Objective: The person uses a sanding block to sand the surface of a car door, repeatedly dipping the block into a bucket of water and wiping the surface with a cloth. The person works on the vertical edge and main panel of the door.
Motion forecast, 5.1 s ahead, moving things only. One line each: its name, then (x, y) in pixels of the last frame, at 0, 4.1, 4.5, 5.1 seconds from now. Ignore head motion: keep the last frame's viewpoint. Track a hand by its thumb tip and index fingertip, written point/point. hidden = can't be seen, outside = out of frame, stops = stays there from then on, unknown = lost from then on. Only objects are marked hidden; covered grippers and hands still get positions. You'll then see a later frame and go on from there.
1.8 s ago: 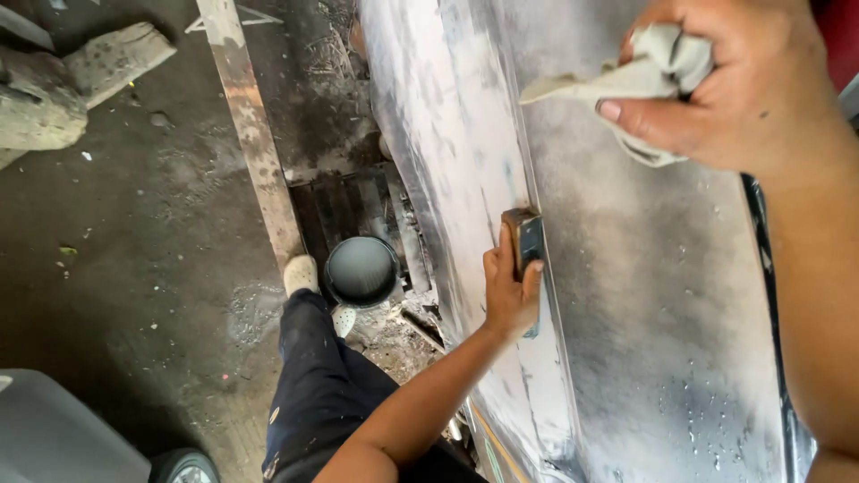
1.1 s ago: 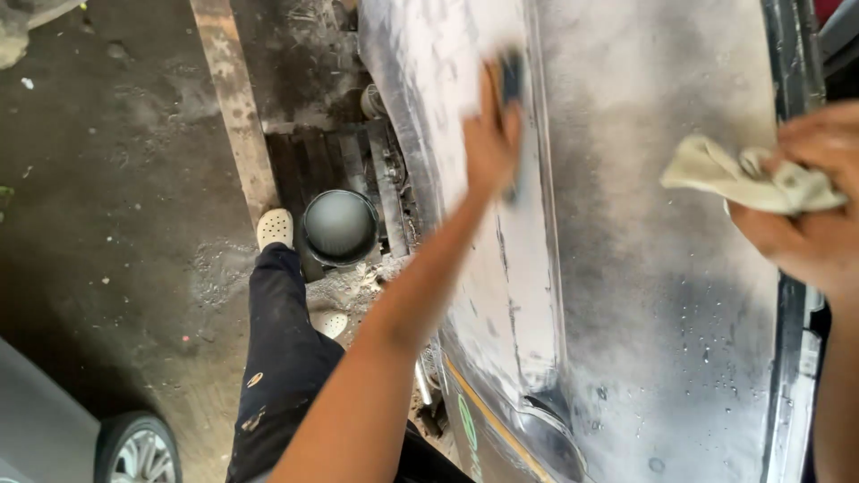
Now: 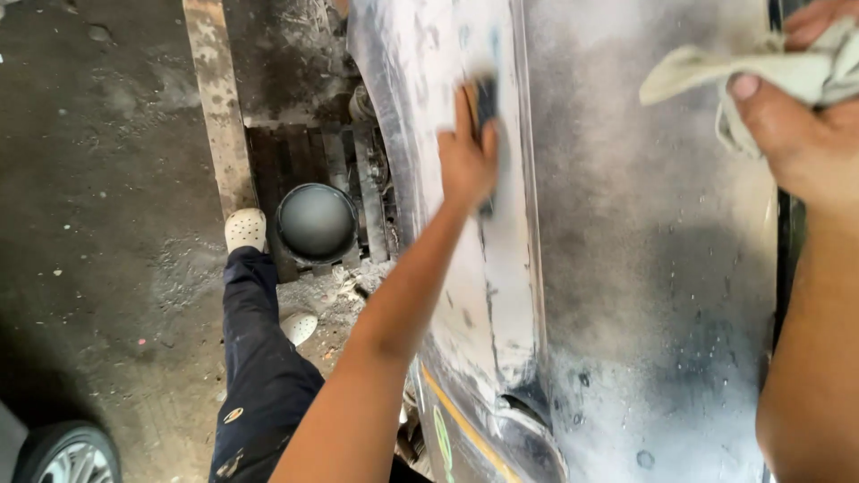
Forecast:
long black and tan sanding block: (483, 134) (472, 19) outside (308, 41)
crumpled off-white cloth: (765, 81) hidden (773, 87) (747, 114)
left hand: (497, 142)/(463, 106) (487, 10)/outside outside (325, 0)/outside

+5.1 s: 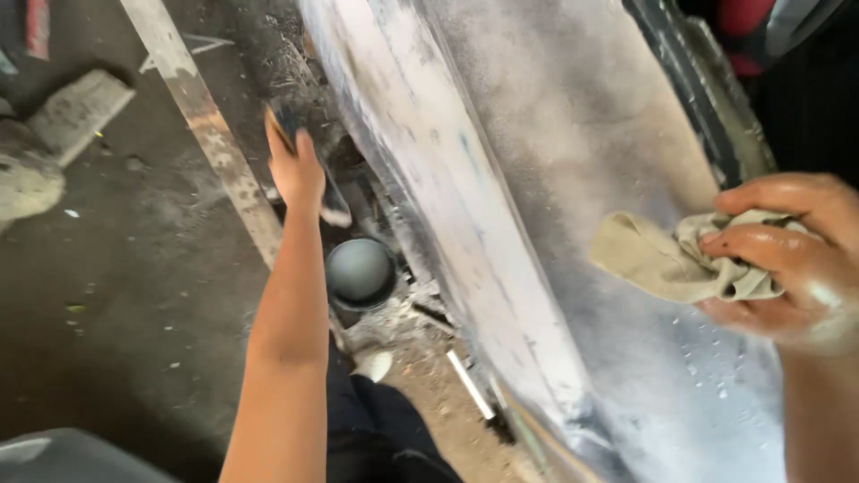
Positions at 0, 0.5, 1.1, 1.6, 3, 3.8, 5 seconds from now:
long black and tan sanding block: (306, 168) (341, 307) (335, 311) (337, 275) (435, 50) (425, 33) outside
crumpled off-white cloth: (698, 258) (398, 305) (362, 257) (366, 275) outside outside outside
left hand: (309, 131)/(274, 118) (336, 285)/(327, 278) (333, 291)/(323, 285) (339, 266)/(326, 255) (435, 43)/(391, 16) (426, 23)/outside outside
right hand: (671, 268)/(714, 221) (399, 299)/(405, 290) (365, 264)/(379, 253) (371, 275)/(372, 269) outside outside outside

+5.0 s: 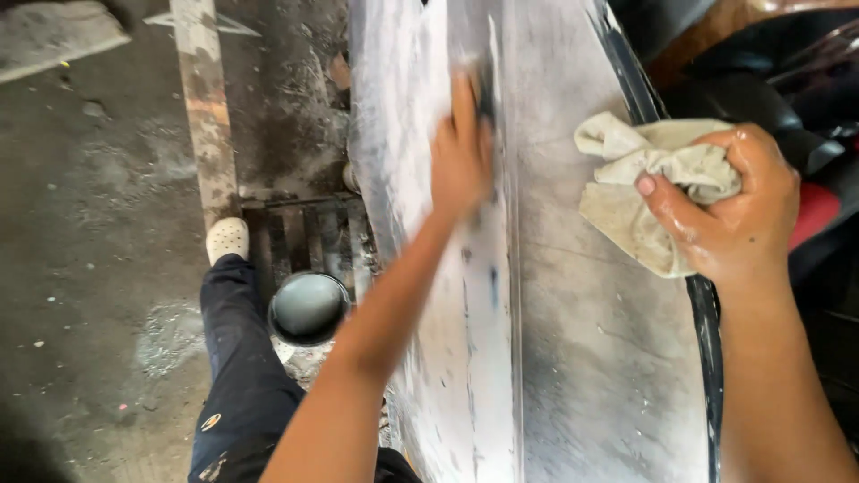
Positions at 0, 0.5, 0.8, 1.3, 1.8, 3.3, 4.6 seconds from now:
long black and tan sanding block: (479, 127) (494, 225) (476, 108) (472, 215) (485, 197) (465, 89) (493, 156)
left hand: (481, 112)/(455, 67) (489, 164)/(467, 114) (478, 99)/(451, 50) (465, 93)/(437, 50) (486, 171)/(462, 120) (472, 95)/(448, 57) (490, 128)/(467, 90)

